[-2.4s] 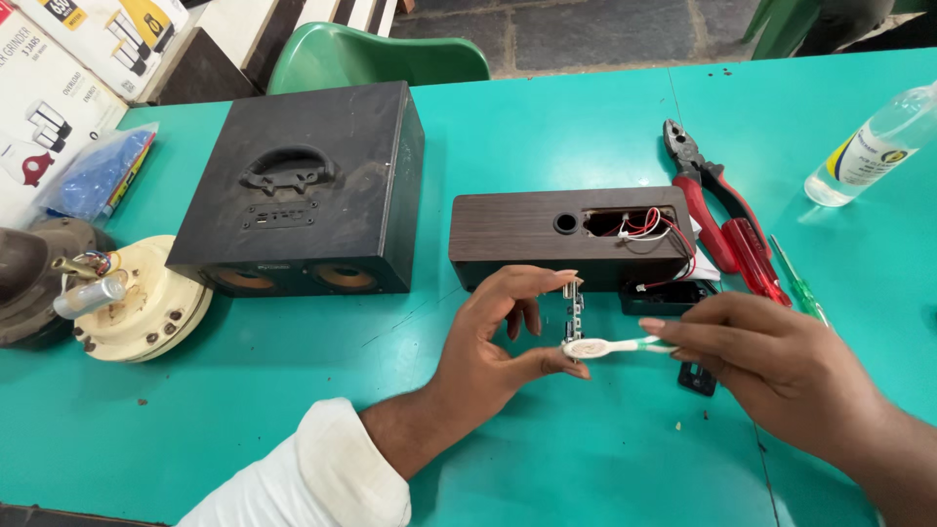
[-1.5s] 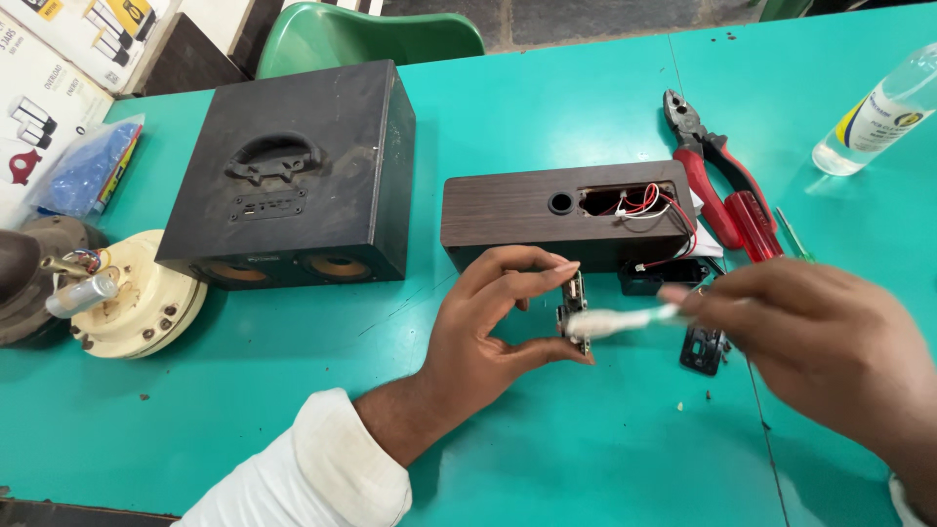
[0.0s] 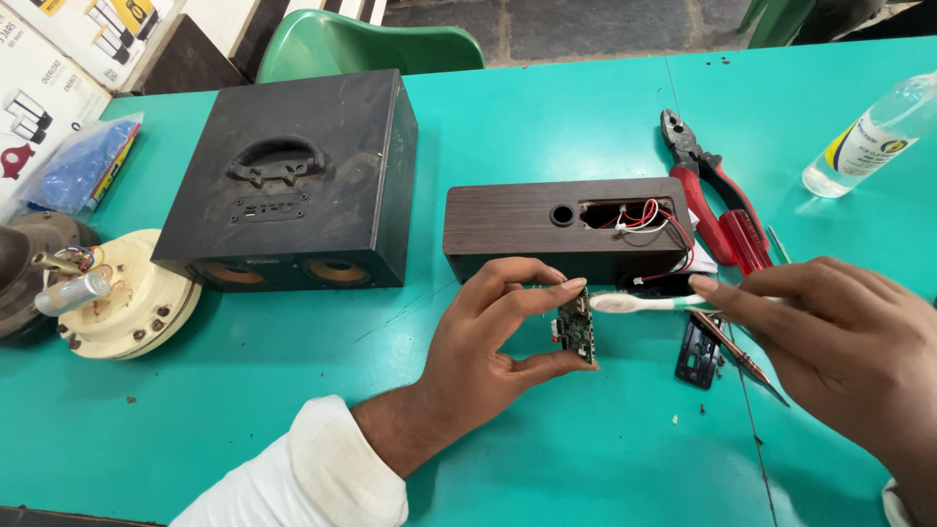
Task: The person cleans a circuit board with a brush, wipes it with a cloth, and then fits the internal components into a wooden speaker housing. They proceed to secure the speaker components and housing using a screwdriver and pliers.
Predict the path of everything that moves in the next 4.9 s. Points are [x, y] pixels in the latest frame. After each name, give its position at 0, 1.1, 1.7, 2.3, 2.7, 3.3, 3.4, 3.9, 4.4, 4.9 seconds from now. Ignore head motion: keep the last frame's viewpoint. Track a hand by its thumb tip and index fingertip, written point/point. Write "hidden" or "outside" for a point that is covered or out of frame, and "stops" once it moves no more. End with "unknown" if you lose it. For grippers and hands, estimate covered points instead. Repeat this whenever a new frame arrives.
white and green toothbrush: [688, 303] [688, 301] [690, 300] [687, 301] [680, 315] [687, 308] [675, 347] [740, 261] [662, 341] [674, 309]
left hand: [589, 370]/[582, 290] [588, 377]/[579, 286] [591, 381]/[582, 289] [591, 379]/[584, 285] [590, 383]/[584, 289] [588, 394]/[580, 291] [588, 391]/[576, 285] [572, 381]/[589, 276] [525, 326]/[613, 305] [525, 330]/[604, 306]
right hand: [739, 318]/[708, 282] [733, 316]/[707, 283] [741, 318]/[706, 283] [741, 323]/[706, 287] [740, 336]/[691, 295] [727, 325]/[707, 286] [720, 356]/[687, 328] [771, 279]/[764, 249] [705, 356]/[682, 328] [723, 335]/[699, 301]

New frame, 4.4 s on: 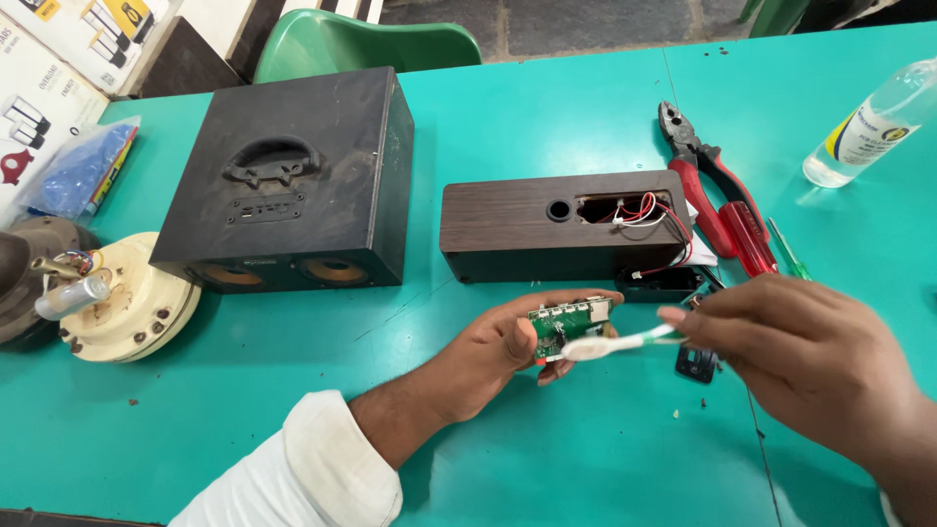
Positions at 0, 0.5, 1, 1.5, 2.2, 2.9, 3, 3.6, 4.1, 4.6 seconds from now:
small green circuit board: [568, 325] [564, 334] [555, 320] [566, 319] [573, 325] [584, 316] [583, 320] [550, 299] [563, 319] [579, 324]
white and green toothbrush: [659, 335] [670, 303] [676, 309] [676, 310] [676, 294] [666, 326] [669, 310] [668, 335] [679, 304] [669, 311]
left hand: [519, 324]/[609, 301] [519, 327]/[600, 301] [505, 312]/[598, 293] [562, 352]/[586, 275] [580, 389]/[568, 275] [577, 385]/[552, 281] [576, 381]/[554, 276] [553, 356]/[516, 263] [560, 371]/[533, 276] [567, 380]/[554, 277]
right hand: [702, 349]/[679, 322] [720, 329]/[695, 295] [721, 332]/[698, 299] [716, 332]/[696, 294] [716, 317]/[702, 284] [696, 345]/[678, 309] [703, 334]/[689, 291] [716, 348]/[690, 308] [718, 325]/[712, 290] [714, 329]/[709, 306]

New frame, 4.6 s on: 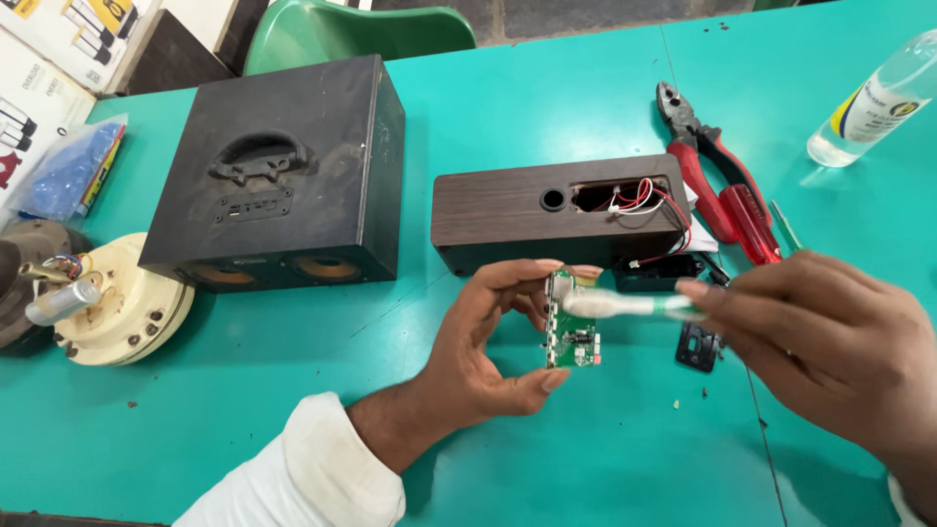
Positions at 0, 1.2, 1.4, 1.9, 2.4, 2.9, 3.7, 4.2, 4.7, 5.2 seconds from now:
small green circuit board: [572, 321] [540, 308] [540, 310] [544, 305] [554, 309] [557, 318] [552, 309] [547, 301] stops
white and green toothbrush: [666, 305] [648, 328] [662, 302] [642, 310] [641, 315] [641, 311] [656, 290] [655, 287] [651, 295] [655, 288]
left hand: [562, 378]/[545, 273] [570, 353]/[551, 266] [574, 348]/[543, 264] [571, 342]/[553, 256] [576, 351]/[564, 263] [581, 358]/[571, 270] [578, 347]/[553, 260] [567, 336]/[555, 252] [571, 343]/[546, 258] [564, 337]/[537, 259]
right hand: [712, 322]/[707, 299] [696, 350]/[669, 314] [710, 325]/[686, 283] [690, 337]/[658, 298] [689, 339]/[657, 310] [698, 333]/[659, 310] [706, 318]/[681, 279] [703, 318]/[677, 277] [702, 330]/[672, 288] [704, 317]/[683, 278]

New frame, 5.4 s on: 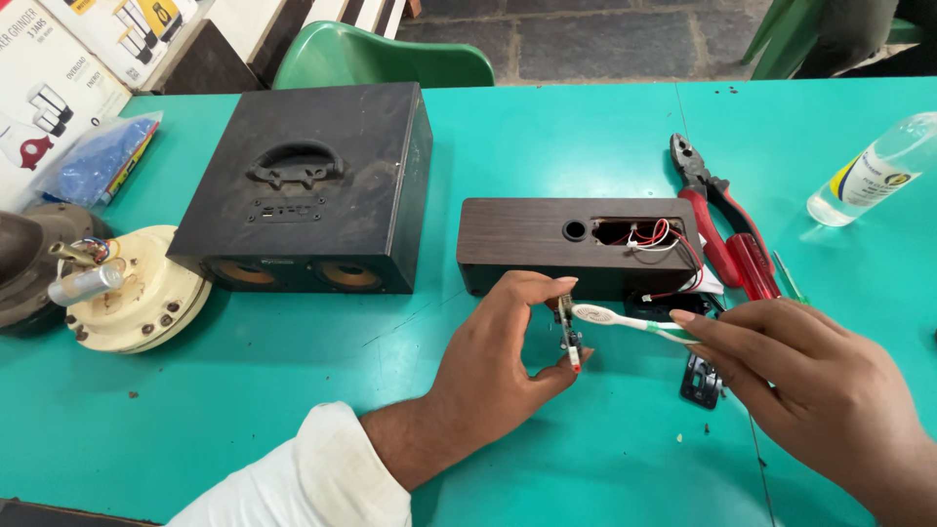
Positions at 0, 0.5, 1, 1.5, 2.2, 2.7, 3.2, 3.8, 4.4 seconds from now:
small green circuit board: [568, 331] [577, 336] [575, 333] [575, 331] [580, 340] [576, 338] [591, 401] [581, 355] [579, 334]
white and green toothbrush: [665, 328] [669, 327] [665, 330] [650, 350] [665, 334] [718, 300] [753, 263] [770, 290] [783, 251]
left hand: [583, 360]/[565, 283] [580, 367]/[577, 291] [590, 375]/[583, 288] [594, 381]/[597, 288] [592, 392]/[598, 300] [594, 393]/[592, 296] [607, 474]/[600, 351] [600, 387]/[592, 316] [600, 375]/[596, 295]
right hand: [705, 363]/[686, 322] [712, 361]/[693, 323] [705, 361]/[686, 324] [693, 382]/[674, 345] [715, 360]/[696, 322] [744, 326]/[745, 302] [771, 300]/[771, 280] [802, 289]/[795, 298] [805, 270]/[826, 254]

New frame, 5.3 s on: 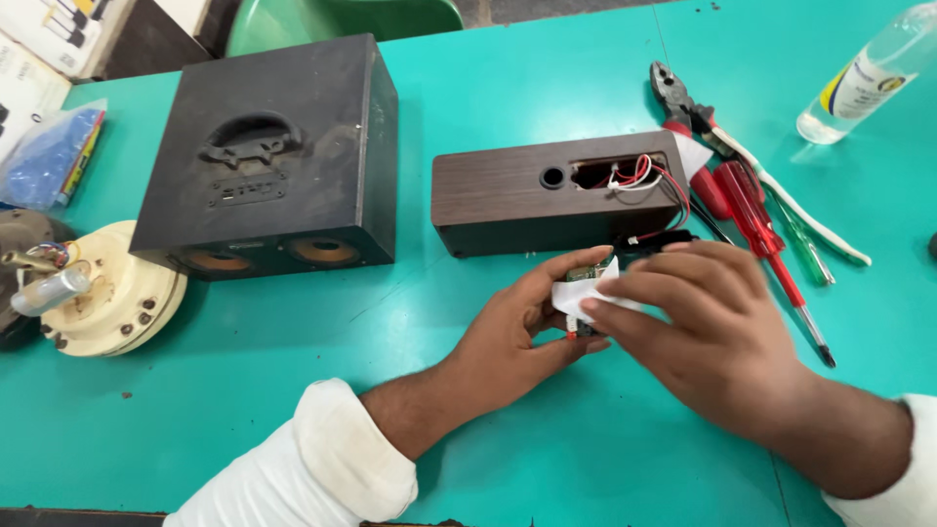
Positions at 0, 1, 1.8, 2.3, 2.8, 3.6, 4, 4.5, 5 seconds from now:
small green circuit board: [589, 297] [611, 339] [604, 332] [587, 317] [604, 344] [610, 338] [602, 328] [605, 355] [592, 348]
small white cloth: [586, 293] [612, 315] [617, 302] [599, 284] [610, 325] [621, 328] [620, 334] [629, 351] [640, 360]
left hand: [584, 346]/[602, 254] [609, 374]/[628, 286] [601, 373]/[618, 275] [587, 361]/[596, 259] [607, 389]/[635, 296] [608, 395]/[628, 291] [597, 391]/[619, 282] [574, 385]/[639, 320] [546, 362]/[634, 332]
right hand: [619, 327]/[602, 305] [622, 322]/[628, 309] [652, 334]/[636, 311] [633, 348]/[590, 324] [631, 350]/[619, 320] [638, 354]/[631, 329] [639, 351]/[645, 326] [652, 369]/[655, 338] [657, 379]/[667, 353]

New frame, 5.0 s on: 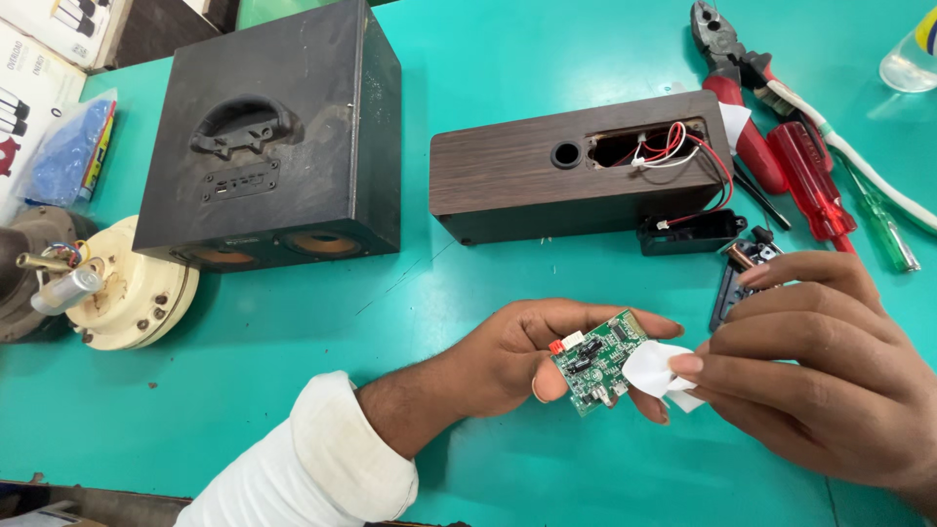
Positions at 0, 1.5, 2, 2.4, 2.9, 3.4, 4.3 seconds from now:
small green circuit board: [602, 360] [614, 344] [619, 335] [574, 409] [568, 393] [593, 344] [609, 332]
small white cloth: [662, 372] [640, 329] [645, 301] [580, 387] [572, 369] [591, 321] [740, 227]
left hand: [541, 386]/[656, 334] [628, 407]/[651, 288] [619, 399]/[649, 273] [581, 462]/[587, 359] [571, 445]/[587, 348] [592, 391]/[606, 299] [607, 367]/[619, 283]
right hand: [683, 390]/[695, 365] [664, 343]/[680, 315] [676, 326]/[678, 304] [602, 422]/[596, 403] [598, 404]/[588, 381] [619, 362]/[610, 337] [777, 208]/[799, 188]

